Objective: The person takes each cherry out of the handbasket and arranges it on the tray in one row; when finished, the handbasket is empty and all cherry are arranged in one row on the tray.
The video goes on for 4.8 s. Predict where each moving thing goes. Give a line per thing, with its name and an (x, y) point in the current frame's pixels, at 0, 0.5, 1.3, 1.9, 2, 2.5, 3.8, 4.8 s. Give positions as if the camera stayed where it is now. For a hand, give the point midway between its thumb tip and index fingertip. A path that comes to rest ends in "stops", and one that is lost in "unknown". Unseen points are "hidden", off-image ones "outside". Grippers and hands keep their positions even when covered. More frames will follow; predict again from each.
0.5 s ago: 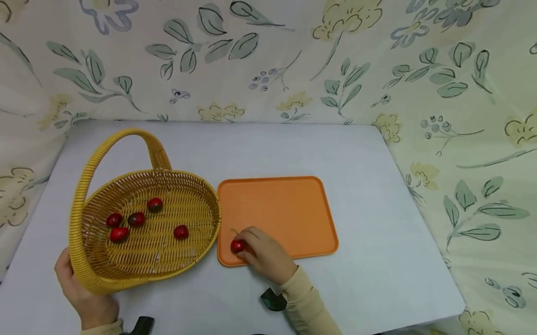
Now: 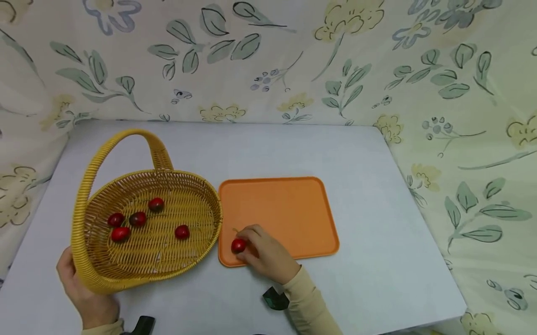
dark red cherry: (182, 232) (182, 232) (182, 232) (181, 233) (181, 233) (184, 233) (260, 198) (256, 247)
right hand: (235, 248) (234, 236) (178, 229) (177, 235) (178, 235) (180, 235) (257, 200) (253, 251)

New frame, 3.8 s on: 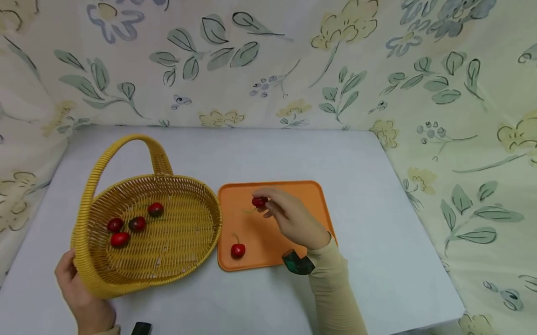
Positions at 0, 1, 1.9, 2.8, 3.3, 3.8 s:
dark red cherry: (259, 201) (255, 251) stops
left hand: (78, 254) (77, 253) (76, 253) (79, 228) stops
right hand: (256, 203) (252, 255) (249, 256) (219, 228) (147, 205) (142, 212)

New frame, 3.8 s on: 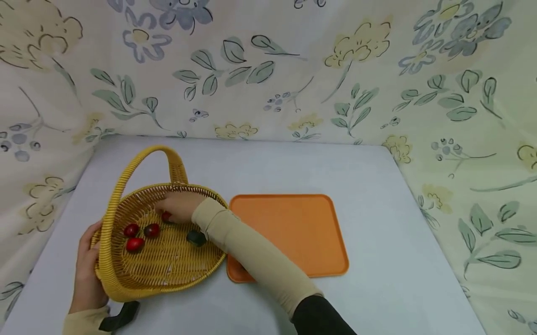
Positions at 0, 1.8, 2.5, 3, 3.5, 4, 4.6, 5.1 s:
red cherry with dark patch: (168, 217) (279, 257) (277, 261) stops
red and black cherry: (152, 231) (152, 231) (152, 231) (152, 231) (152, 231) (148, 234) (147, 233) (215, 205)
right hand: (158, 218) (278, 259) (275, 264) (269, 244) (173, 228) (145, 236) (146, 237) (206, 211)

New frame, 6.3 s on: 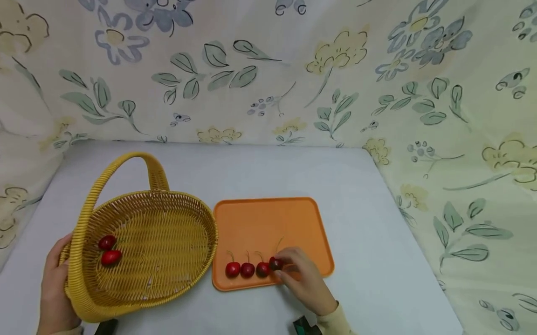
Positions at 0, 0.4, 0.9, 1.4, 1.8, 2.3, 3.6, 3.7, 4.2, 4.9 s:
dark red cherry: (107, 243) (107, 243) (107, 243) (107, 243) (107, 243) hidden (200, 211) (222, 212) (300, 238) (293, 266)
right hand: (274, 267) (273, 272) (274, 272) (267, 267) (178, 255) (98, 253) (190, 217) (212, 217) (298, 240) (288, 270)

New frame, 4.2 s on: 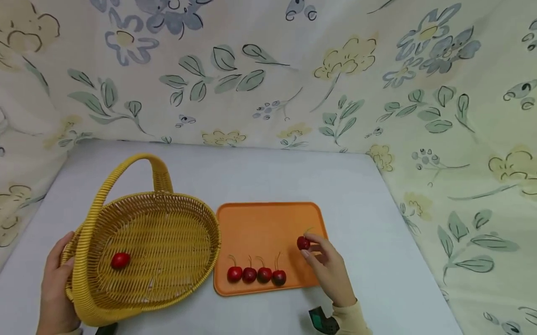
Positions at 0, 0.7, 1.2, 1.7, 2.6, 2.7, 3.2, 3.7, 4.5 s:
dark red cherry: (304, 243) (296, 272) stops
bright red cherry: (120, 261) (120, 261) (120, 261) (120, 261) (120, 261) (120, 261) (124, 255) (129, 250) hidden
right hand: (302, 245) (292, 275) (290, 275) (293, 264) (114, 272) (105, 271) (106, 273) (124, 253) unknown

